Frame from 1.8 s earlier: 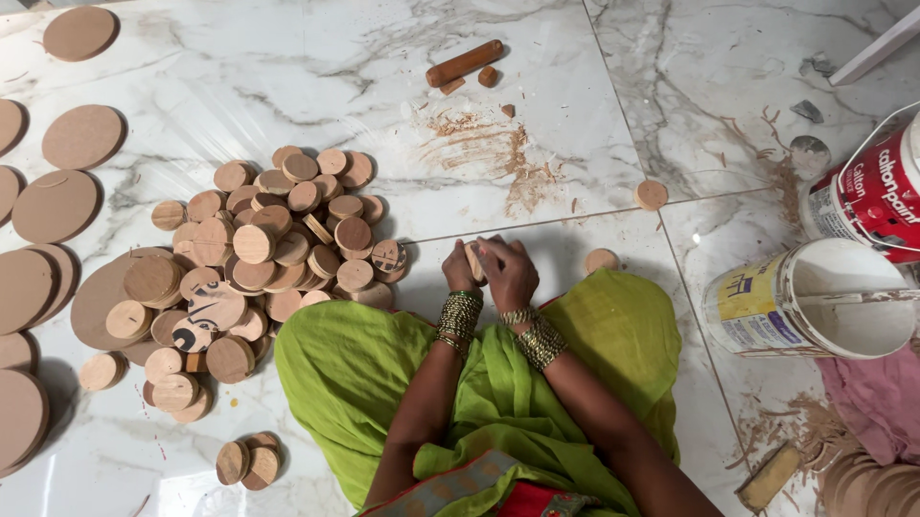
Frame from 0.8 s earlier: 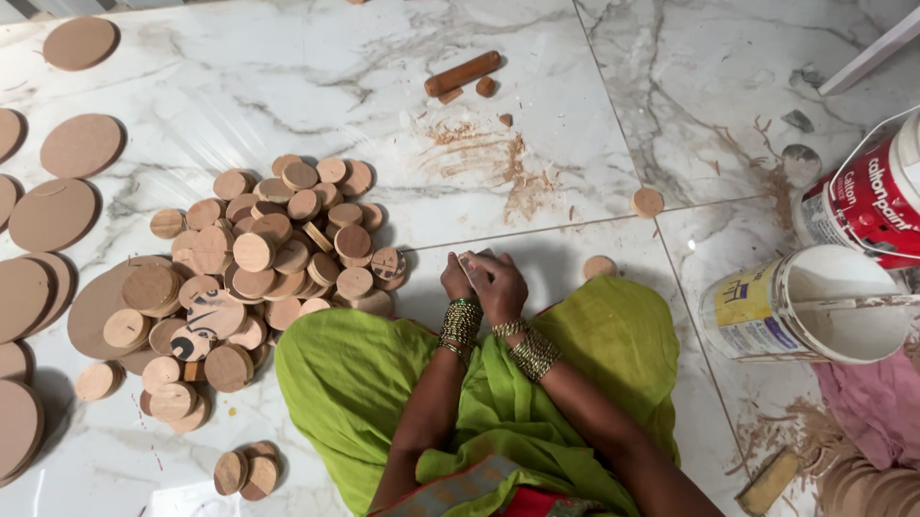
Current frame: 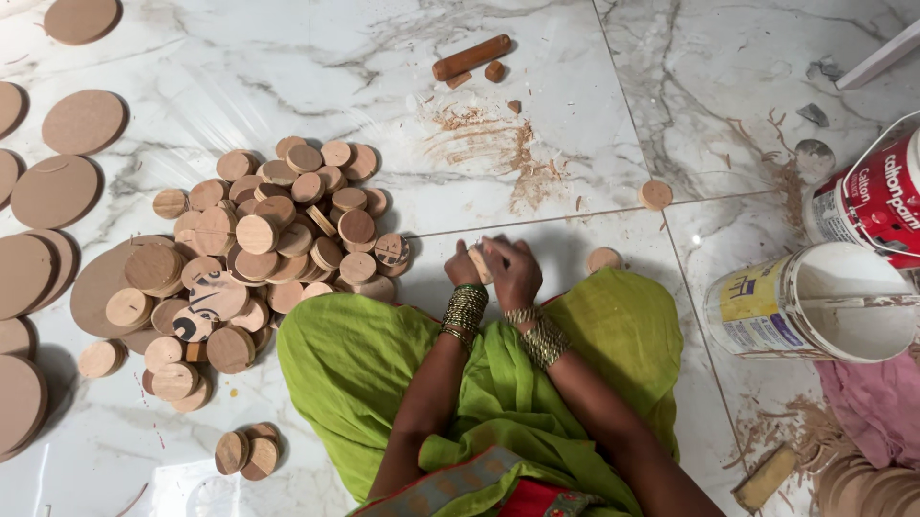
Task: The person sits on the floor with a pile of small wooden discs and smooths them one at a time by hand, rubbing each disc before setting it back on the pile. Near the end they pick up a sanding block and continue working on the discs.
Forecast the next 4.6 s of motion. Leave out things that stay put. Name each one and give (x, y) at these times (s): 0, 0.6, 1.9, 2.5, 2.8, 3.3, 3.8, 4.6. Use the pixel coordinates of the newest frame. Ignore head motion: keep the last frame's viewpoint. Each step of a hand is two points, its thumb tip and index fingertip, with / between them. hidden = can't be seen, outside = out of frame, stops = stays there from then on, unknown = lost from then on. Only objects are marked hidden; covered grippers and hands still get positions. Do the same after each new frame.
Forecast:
small wooden disc: (480, 264) (474, 264) (488, 258) (472, 255) (477, 252) (486, 248) (476, 255) (459, 245)
brown sandpaper piece: (493, 251) (488, 255) (494, 240) (488, 254) (497, 258) (497, 245) (488, 251) (515, 220)
left hand: (458, 226)/(478, 244) (451, 227)/(473, 245) (464, 227)/(488, 241) (445, 230)/(472, 239) (452, 224)/(481, 238) (470, 221)/(479, 219) (453, 225)/(481, 237) (430, 203)/(446, 212)
right hand: (490, 244)/(490, 233) (485, 241)/(484, 233) (499, 224)/(501, 208) (487, 244)/(489, 230) (501, 239)/(501, 231) (498, 242)/(498, 227) (490, 243)/(490, 229) (518, 211)/(521, 189)

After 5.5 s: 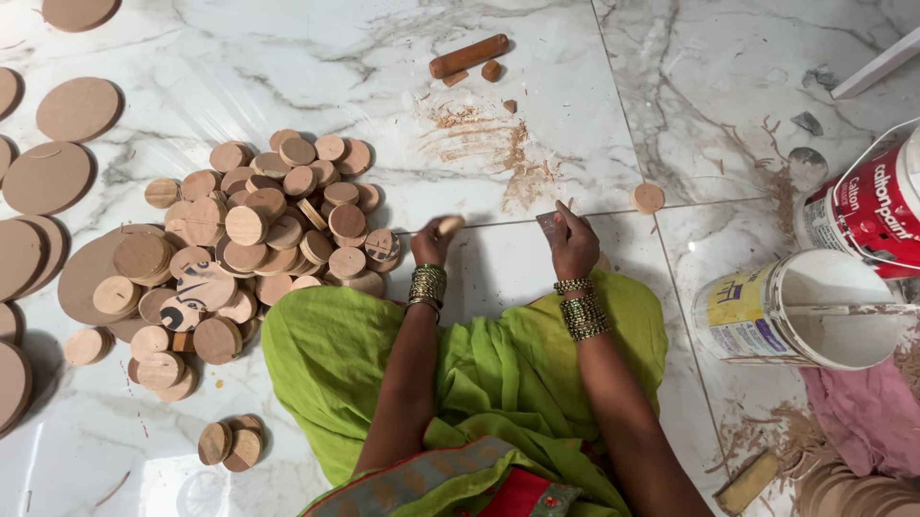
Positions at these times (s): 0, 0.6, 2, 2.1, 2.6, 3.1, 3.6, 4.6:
small wooden disc: (448, 225) (379, 187) (275, 228) stops
small wooden disc: hidden hidden (496, 238) (477, 232) (407, 198) (421, 201) (425, 203) (438, 221)
brown sandpaper piece: (551, 227) (557, 224) (516, 255) (504, 244) (472, 275) (443, 304) (502, 301) (520, 187)
left hand: (459, 223)/(455, 205) (390, 181)/(363, 159) (501, 257)/(488, 226) (482, 235)/(474, 218) (412, 209)/(403, 202) (425, 215)/(415, 207) (431, 219)/(421, 212) (418, 211)/(437, 210)
right hand: (557, 212)/(560, 199) (572, 196)/(560, 190) (495, 239)/(509, 224) (485, 230)/(496, 218) (470, 309)/(470, 304) (438, 290)/(440, 281) (498, 297)/(492, 286) (516, 192)/(525, 160)

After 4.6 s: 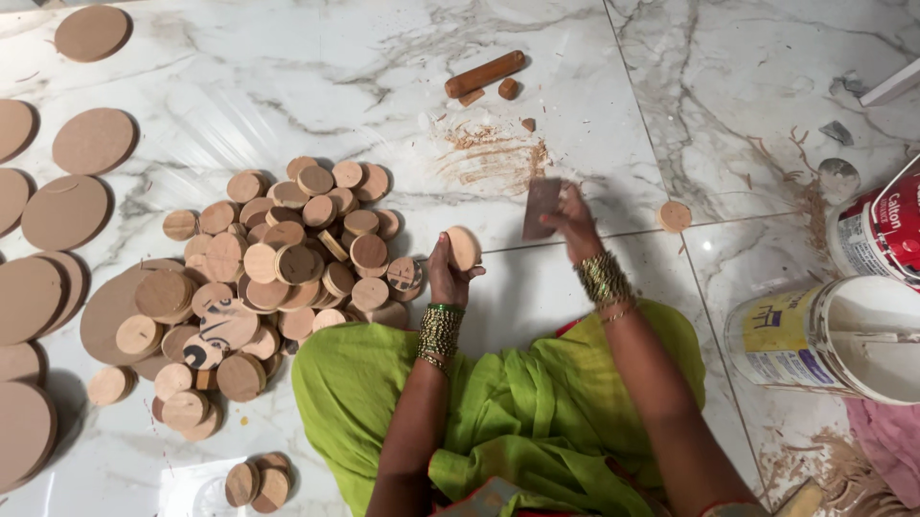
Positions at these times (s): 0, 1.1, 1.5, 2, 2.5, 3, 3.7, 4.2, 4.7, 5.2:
small wooden disc: (461, 248) (481, 271) (484, 273) (487, 280) (490, 281) (471, 290) (484, 293) (484, 283) (478, 262) (476, 269)
brown sandpaper piece: (542, 208) (503, 256) (482, 257) (478, 261) (491, 262) (487, 281) (491, 275) (500, 274) (498, 269) (484, 285)
left hand: (438, 235)/(456, 232) (462, 241)/(484, 251) (461, 242)/(488, 246) (468, 245)/(491, 246) (472, 241)/(495, 251) (463, 259)/(466, 255) (465, 263)/(469, 259) (470, 254)/(477, 250) (470, 254)/(467, 235) (459, 245)/(474, 245)
right hand: (538, 213)/(546, 180) (504, 237)/(501, 226) (476, 238)/(473, 239) (468, 246)/(466, 250) (480, 247)/(478, 254) (480, 272)/(479, 259) (483, 256)/(478, 257) (501, 243)/(485, 253) (500, 254)/(488, 255) (484, 281)/(480, 261)

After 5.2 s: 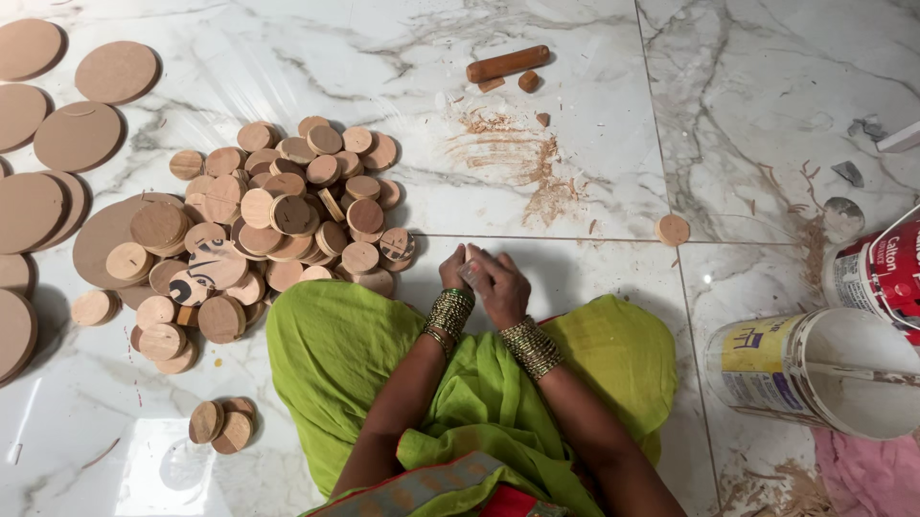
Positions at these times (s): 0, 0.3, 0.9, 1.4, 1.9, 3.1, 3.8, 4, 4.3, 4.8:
small wooden disc: (471, 256) (489, 270) (475, 264) (490, 271) (487, 260) (486, 260) (484, 269) (472, 255) (503, 273) (392, 209)
brown sandpaper piece: (476, 270) (494, 253) (482, 267) (496, 251) (497, 255) (496, 252) (495, 253) (481, 266) (509, 251) (514, 256)
left hand: (459, 230)/(473, 232) (480, 237)/(489, 250) (470, 236)/(481, 244) (485, 234)/(492, 247) (479, 238)/(492, 235) (476, 231)/(490, 239) (479, 241)/(496, 262) (463, 234)/(489, 239) (502, 233)/(504, 255) (390, 199)/(404, 206)
right hand: (477, 266)/(476, 246) (493, 241)/(488, 234) (489, 260)/(483, 244) (492, 242)/(493, 238) (494, 242)/(494, 230) (499, 236)/(494, 226) (498, 242)/(494, 229) (484, 253)/(483, 236) (512, 236)/(505, 230) (515, 241)/(506, 239)

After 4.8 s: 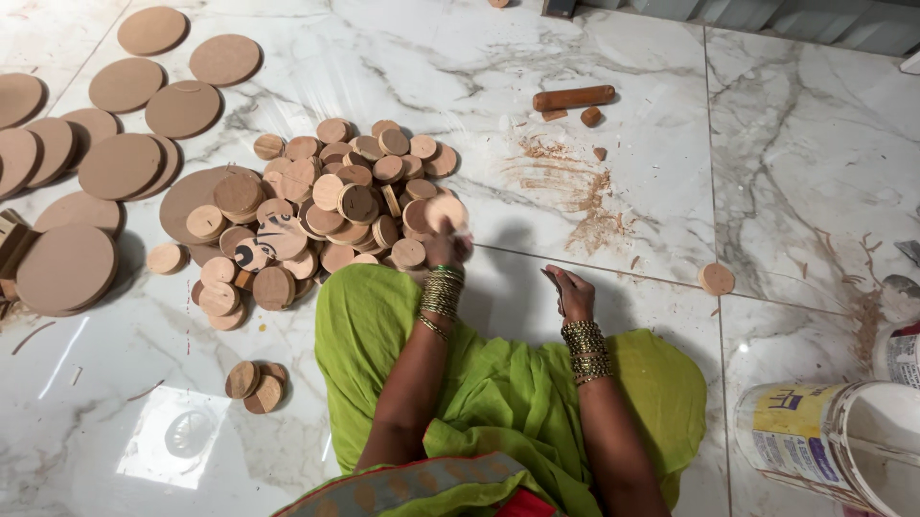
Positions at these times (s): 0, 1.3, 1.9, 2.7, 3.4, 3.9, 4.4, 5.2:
small wooden disc: (446, 214) (362, 172) stops
small wooden disc: (717, 279) (717, 279) (712, 282) (525, 261) (518, 286) (529, 292) (524, 289) (526, 278)
brown sandpaper piece: (552, 280) (671, 285) (610, 290) (527, 297) (533, 278) (539, 271) (531, 278) (548, 250)
left hand: (442, 207)/(454, 216) (491, 266)/(482, 258) (475, 301)/(472, 275) (511, 230)/(536, 242) (514, 245)/(527, 270) (522, 249)/(531, 275) (511, 247)/(529, 270) (518, 241)/(536, 261)
right hand: (555, 265)/(546, 263) (683, 262)/(694, 255) (689, 277)/(738, 267) (522, 268)/(538, 258) (533, 267)/(535, 257) (537, 264)/(539, 257) (529, 259)/(529, 255) (536, 239)/(541, 233)

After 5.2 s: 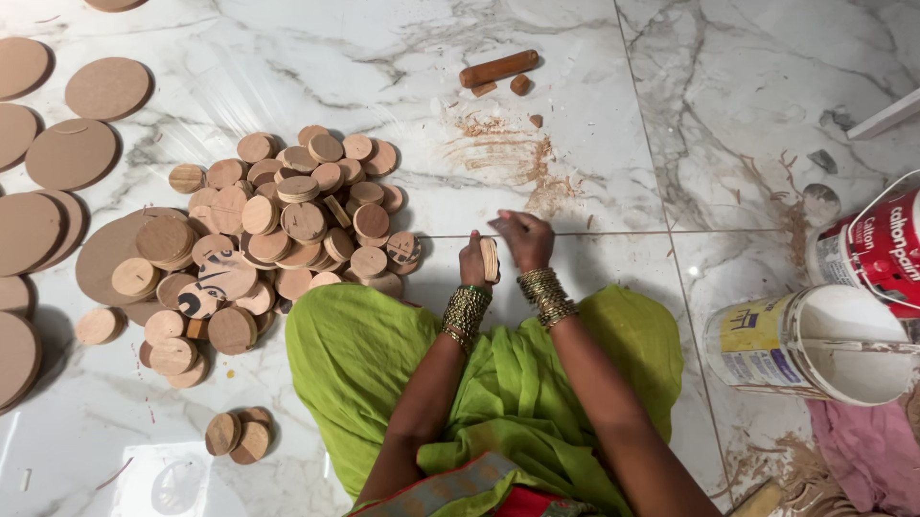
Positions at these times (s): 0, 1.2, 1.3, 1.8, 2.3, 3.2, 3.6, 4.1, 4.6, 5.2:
brown sandpaper piece: (505, 227) (481, 257) (480, 246) (491, 254) (491, 254) (498, 242) (506, 260) (507, 269) (492, 264) (510, 262)
left hand: (473, 223)/(495, 239) (470, 231)/(487, 236) (471, 233)/(489, 239) (475, 235)/(493, 238) (476, 230)/(495, 233) (485, 230)/(501, 239) (471, 236)/(488, 240) (485, 237)/(500, 249) (464, 231)/(492, 245) (486, 239)/(498, 233)
right hand: (491, 219)/(494, 212) (480, 248)/(476, 241) (474, 228)/(468, 234) (486, 235)/(481, 229) (485, 240)/(484, 231) (495, 227)/(487, 225) (504, 234)/(491, 232) (510, 225)/(502, 236) (485, 253)/(492, 225) (505, 239)/(504, 231)

